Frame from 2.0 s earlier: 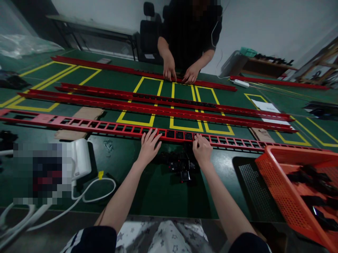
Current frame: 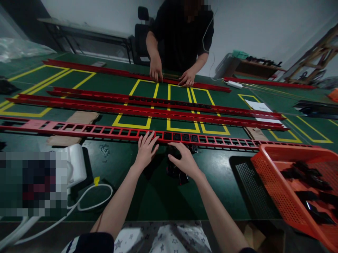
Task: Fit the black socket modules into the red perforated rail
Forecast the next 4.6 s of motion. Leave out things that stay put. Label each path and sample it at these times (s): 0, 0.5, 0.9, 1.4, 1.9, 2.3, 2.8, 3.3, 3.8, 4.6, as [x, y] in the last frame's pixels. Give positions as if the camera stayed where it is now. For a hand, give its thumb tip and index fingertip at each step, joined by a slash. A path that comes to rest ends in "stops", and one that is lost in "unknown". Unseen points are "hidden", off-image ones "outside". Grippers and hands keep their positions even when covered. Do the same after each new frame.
red perforated rail: [161, 135] [161, 135] [161, 135] [161, 136] [162, 136] [161, 136] [161, 136] [161, 135] [159, 136] [152, 135]
black socket module: [174, 151] [206, 144] [208, 139] [210, 135] [205, 137] [204, 139] [204, 139] [203, 139] [201, 140] [194, 139]
right hand: [170, 155]/[167, 145] [205, 144]/[209, 141] unknown

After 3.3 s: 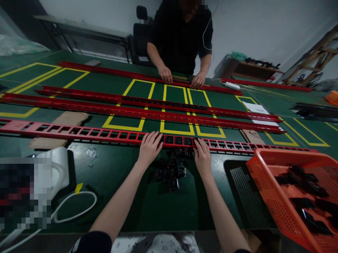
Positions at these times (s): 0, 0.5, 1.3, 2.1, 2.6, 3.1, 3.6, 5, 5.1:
red perforated rail: [153, 138] [150, 138] [142, 138] stops
black socket module: [197, 143] [194, 143] [187, 142] [187, 142] [187, 143] [187, 143] [186, 142] [187, 143] [179, 142]
right hand: [195, 149]/[193, 140] [194, 148]/[190, 140] [188, 149]/[183, 141] [189, 149]/[184, 140] [191, 149]/[183, 141] [190, 148]/[182, 142] [190, 149]/[183, 142] [189, 149]/[183, 144] [191, 152]/[184, 146]

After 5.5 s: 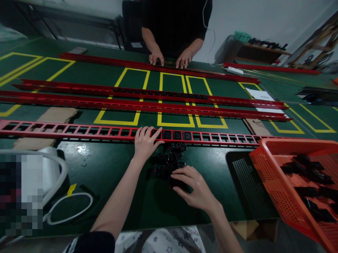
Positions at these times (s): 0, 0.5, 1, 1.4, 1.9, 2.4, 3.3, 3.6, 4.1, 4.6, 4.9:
red perforated rail: [137, 133] [133, 133] [128, 133] stops
black socket module: [173, 181] [173, 179] [193, 156] [195, 135] [197, 134] [197, 134] [191, 135] stops
right hand: [175, 184]/[171, 177] [173, 184]/[167, 177] [194, 157]/[188, 151] [200, 132]/[193, 131] [194, 135]/[197, 129] [192, 136]/[198, 127] [189, 138]/[188, 128] [189, 139]/[188, 128] [187, 139]/[188, 129] [190, 143]/[184, 134] [190, 143]/[184, 133]

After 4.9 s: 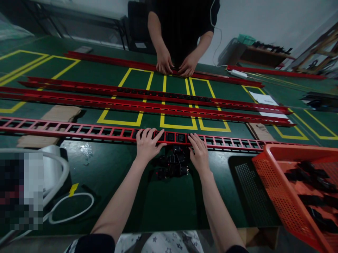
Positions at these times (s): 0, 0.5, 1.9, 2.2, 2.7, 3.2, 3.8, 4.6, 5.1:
red perforated rail: [129, 134] [130, 134] [130, 134] [133, 134] [125, 133] [123, 133] [134, 135] [148, 135] [162, 136]
black socket module: [191, 139] [191, 139] [190, 138] [192, 138] [228, 141] stops
left hand: [165, 142]/[162, 131] [165, 142]/[162, 131] [164, 142]/[163, 131] [167, 142]/[166, 132] [162, 141]/[160, 128] [145, 140]/[138, 127] [155, 141]/[147, 130] [140, 140]/[136, 128] [155, 140]/[150, 128]
right hand: [192, 146]/[187, 136] [192, 146]/[186, 136] [194, 146]/[185, 137] [194, 144]/[188, 140] [193, 144]/[189, 135] [186, 143]/[184, 134] [193, 143]/[187, 135] [182, 143]/[177, 133] [196, 144]/[189, 135]

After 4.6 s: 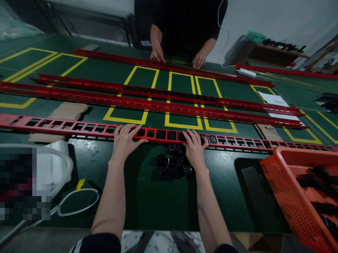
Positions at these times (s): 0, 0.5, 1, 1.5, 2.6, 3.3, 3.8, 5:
red perforated rail: [153, 134] [167, 135] [168, 135] [181, 136] [187, 137] stops
black socket module: hidden hidden hidden hidden [179, 150] [183, 150] [194, 142] [186, 138]
left hand: [145, 138]/[141, 126] [160, 139]/[155, 127] [147, 138]/[146, 126] [161, 139]/[159, 129] [162, 140]/[156, 128] stops
right hand: [187, 142]/[182, 133] [201, 144]/[195, 134] [186, 142]/[184, 132] [201, 144]/[199, 133] [189, 142]/[190, 133] [180, 149]/[178, 146] [199, 141]/[196, 138] [187, 141]/[185, 130]

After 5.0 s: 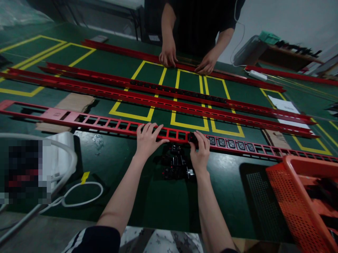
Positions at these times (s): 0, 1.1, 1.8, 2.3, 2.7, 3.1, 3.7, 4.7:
black socket module: hidden hidden hidden hidden hidden [175, 151] [173, 150] [187, 143]
right hand: [193, 141]/[193, 131] [192, 140]/[189, 132] [189, 142]/[190, 135] [189, 142]/[186, 140] [188, 142]/[185, 140] [184, 142]/[183, 140] [173, 151]/[169, 145] [182, 144]/[179, 141]

